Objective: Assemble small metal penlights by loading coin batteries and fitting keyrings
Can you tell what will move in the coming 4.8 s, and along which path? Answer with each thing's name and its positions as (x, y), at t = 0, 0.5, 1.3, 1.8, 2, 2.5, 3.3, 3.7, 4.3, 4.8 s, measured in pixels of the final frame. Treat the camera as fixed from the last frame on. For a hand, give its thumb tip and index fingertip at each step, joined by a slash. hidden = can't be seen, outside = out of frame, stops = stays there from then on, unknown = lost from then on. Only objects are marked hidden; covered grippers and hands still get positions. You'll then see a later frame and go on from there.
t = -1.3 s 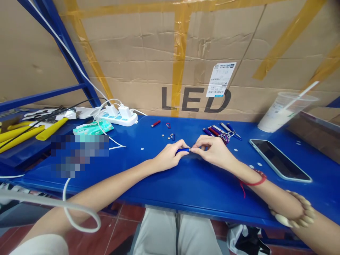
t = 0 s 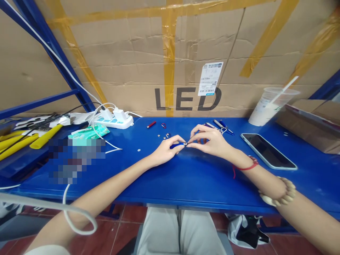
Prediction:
blue metal penlight body: (178, 145) (180, 148) (180, 149) (178, 144) (179, 147) (180, 152) (178, 146) (174, 139) (177, 147) (179, 146)
left hand: (186, 146)/(186, 146) (185, 149)/(185, 150) (184, 150)/(185, 150) (183, 146)/(186, 143) (186, 148)/(185, 147) (187, 154)/(181, 154) (185, 146)/(182, 144) (180, 138)/(179, 137) (189, 149)/(180, 142) (187, 150)/(186, 146)
right hand: (188, 145)/(189, 145) (186, 148)/(189, 147) (183, 148)/(190, 154) (185, 144)/(187, 142) (187, 145)/(187, 146) (185, 150)/(187, 151) (186, 138)/(188, 141) (195, 138)/(195, 139) (189, 144)/(189, 144) (189, 140)/(188, 136)

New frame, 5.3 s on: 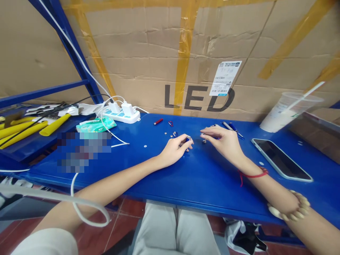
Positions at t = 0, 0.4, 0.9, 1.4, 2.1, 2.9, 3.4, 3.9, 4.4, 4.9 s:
blue metal penlight body: (186, 145) (186, 142) (188, 141) (188, 143) (186, 144) (189, 143) (192, 141) stops
left hand: (193, 142)/(194, 144) (193, 144)/(192, 143) (191, 142)/(194, 141) (192, 145)/(195, 143) (180, 153)/(187, 138) (183, 145)/(186, 135) (175, 145)/(181, 137) (172, 144)/(171, 138) (171, 140)/(169, 134) (191, 138)/(191, 147)
right hand: (201, 135)/(199, 133) (198, 136)/(196, 135) (197, 140)/(195, 139) (196, 141)/(194, 139) (194, 140)/(190, 140) (195, 138)/(193, 136) (198, 135)/(197, 133) (198, 135)/(196, 133) stops

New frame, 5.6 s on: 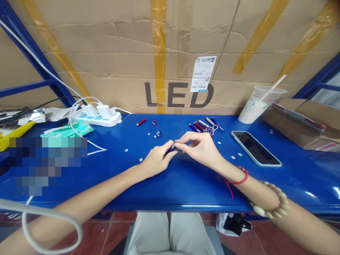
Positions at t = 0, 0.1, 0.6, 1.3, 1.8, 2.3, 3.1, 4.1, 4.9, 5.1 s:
blue metal penlight body: (169, 149) (170, 148) (169, 149) (169, 147) (169, 141) (170, 147) (171, 143) (144, 117) (149, 130) (151, 134)
blue end cap with keyring: (159, 134) (159, 134) (159, 134) (159, 134) (159, 134) (159, 134) (159, 134) (159, 134) (168, 137) (175, 138)
left hand: (176, 151)/(174, 153) (175, 149)/(176, 149) (172, 151)/(174, 147) (171, 147)/(178, 142) (172, 140)/(176, 142) (174, 146)/(175, 149) (177, 144)/(179, 143) (148, 118)/(149, 113) (153, 121)/(157, 126) (156, 122)/(157, 131)
right hand: (175, 143)/(175, 144) (176, 143)/(176, 145) (171, 149)/(175, 151) (173, 147)/(175, 152) (174, 143)/(178, 142) (175, 146)/(178, 148) (178, 145)/(181, 146) (162, 132)/(162, 130) (169, 142)/(165, 136) (173, 138)/(170, 133)

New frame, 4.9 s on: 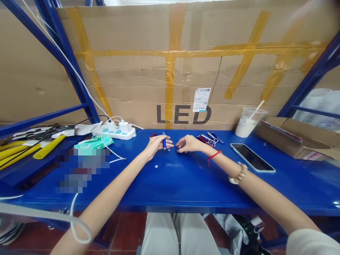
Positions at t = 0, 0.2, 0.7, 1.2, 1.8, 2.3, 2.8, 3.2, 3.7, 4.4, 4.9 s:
blue metal penlight body: (164, 141) (166, 144) (171, 144) (171, 145) (171, 144) (173, 147) (170, 142) (171, 144) (174, 143) (176, 143) (177, 149)
blue end cap with keyring: (177, 148) (184, 149) (177, 151) (181, 145) (179, 149) (181, 145) (178, 148) (178, 151) (183, 142) (181, 141) (181, 149)
left hand: (168, 134)/(170, 138) (170, 135)/(170, 142) (181, 142)/(174, 146) (180, 143)/(174, 147) (180, 145)/(172, 147) (180, 142)/(177, 147) (178, 143)/(171, 146) (179, 146)/(171, 148) (178, 143)/(175, 149) (178, 143)/(179, 149) (181, 152)/(178, 145)
right hand: (179, 152)/(175, 147) (183, 148)/(180, 144) (180, 151)/(179, 151) (181, 150)/(178, 144) (180, 152)/(177, 149) (181, 150)/(181, 145) (180, 152)/(175, 147) (179, 155)/(178, 156) (184, 144)/(183, 148) (183, 144)/(179, 142) (182, 148)/(177, 147)

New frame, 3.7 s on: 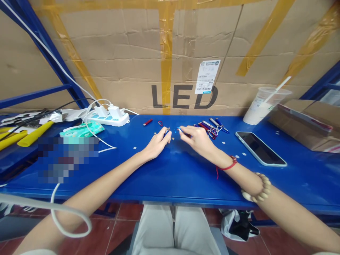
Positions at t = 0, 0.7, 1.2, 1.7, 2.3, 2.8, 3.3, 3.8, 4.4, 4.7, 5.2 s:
blue metal penlight body: (166, 132) (169, 133) (170, 138) (194, 126) stops
red metal penlight body: (148, 123) (148, 123) (148, 123) (148, 123) (148, 124) (149, 129) (164, 126) (170, 135) (170, 136) (170, 135) (156, 122)
blue end cap with keyring: (178, 130) (176, 129) (176, 138) hidden hidden hidden hidden hidden hidden hidden hidden
silver coin battery: hidden hidden hidden (192, 138) (192, 138) (178, 139) (179, 129) (175, 132) (175, 135) hidden hidden
left hand: (172, 132)/(169, 138) (171, 132)/(173, 138) (175, 141)/(172, 134) (153, 127)/(155, 123) (148, 128)/(150, 127) (145, 131)/(149, 127) (166, 130)/(169, 125) (175, 139)/(178, 135) (176, 139)/(177, 136) (175, 138)/(176, 134) (162, 122)/(161, 122)
right hand: (178, 133)/(178, 137) (177, 133)/(173, 131) (177, 138)/(171, 136) (197, 129)/(196, 129) (176, 140)/(171, 135) (178, 140)/(177, 140) (179, 130)/(179, 129) (177, 133)/(175, 134) (175, 134)/(175, 136) (176, 136)/(172, 136) (173, 139)/(169, 129)

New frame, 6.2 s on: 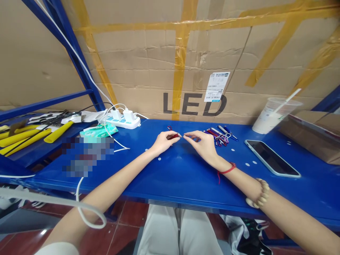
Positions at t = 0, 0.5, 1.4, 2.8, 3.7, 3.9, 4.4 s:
red metal penlight body: (173, 137) (176, 139) (165, 132) (178, 139) (180, 139) (182, 142) (184, 142)
silver coin battery: hidden hidden hidden (182, 138) (195, 145) (194, 134) (192, 141)
left hand: (181, 138)/(182, 137) (181, 141)/(182, 140) (176, 138)/(167, 134) (186, 140)/(184, 142) (187, 139)/(185, 139) (189, 142)/(190, 142) (189, 144)/(192, 143)
right hand: (185, 137)/(183, 137) (182, 142)/(179, 140) (183, 142)/(180, 139) (185, 141)/(180, 138) (197, 143)/(197, 144) (197, 134)/(196, 135) (192, 140)/(192, 140)

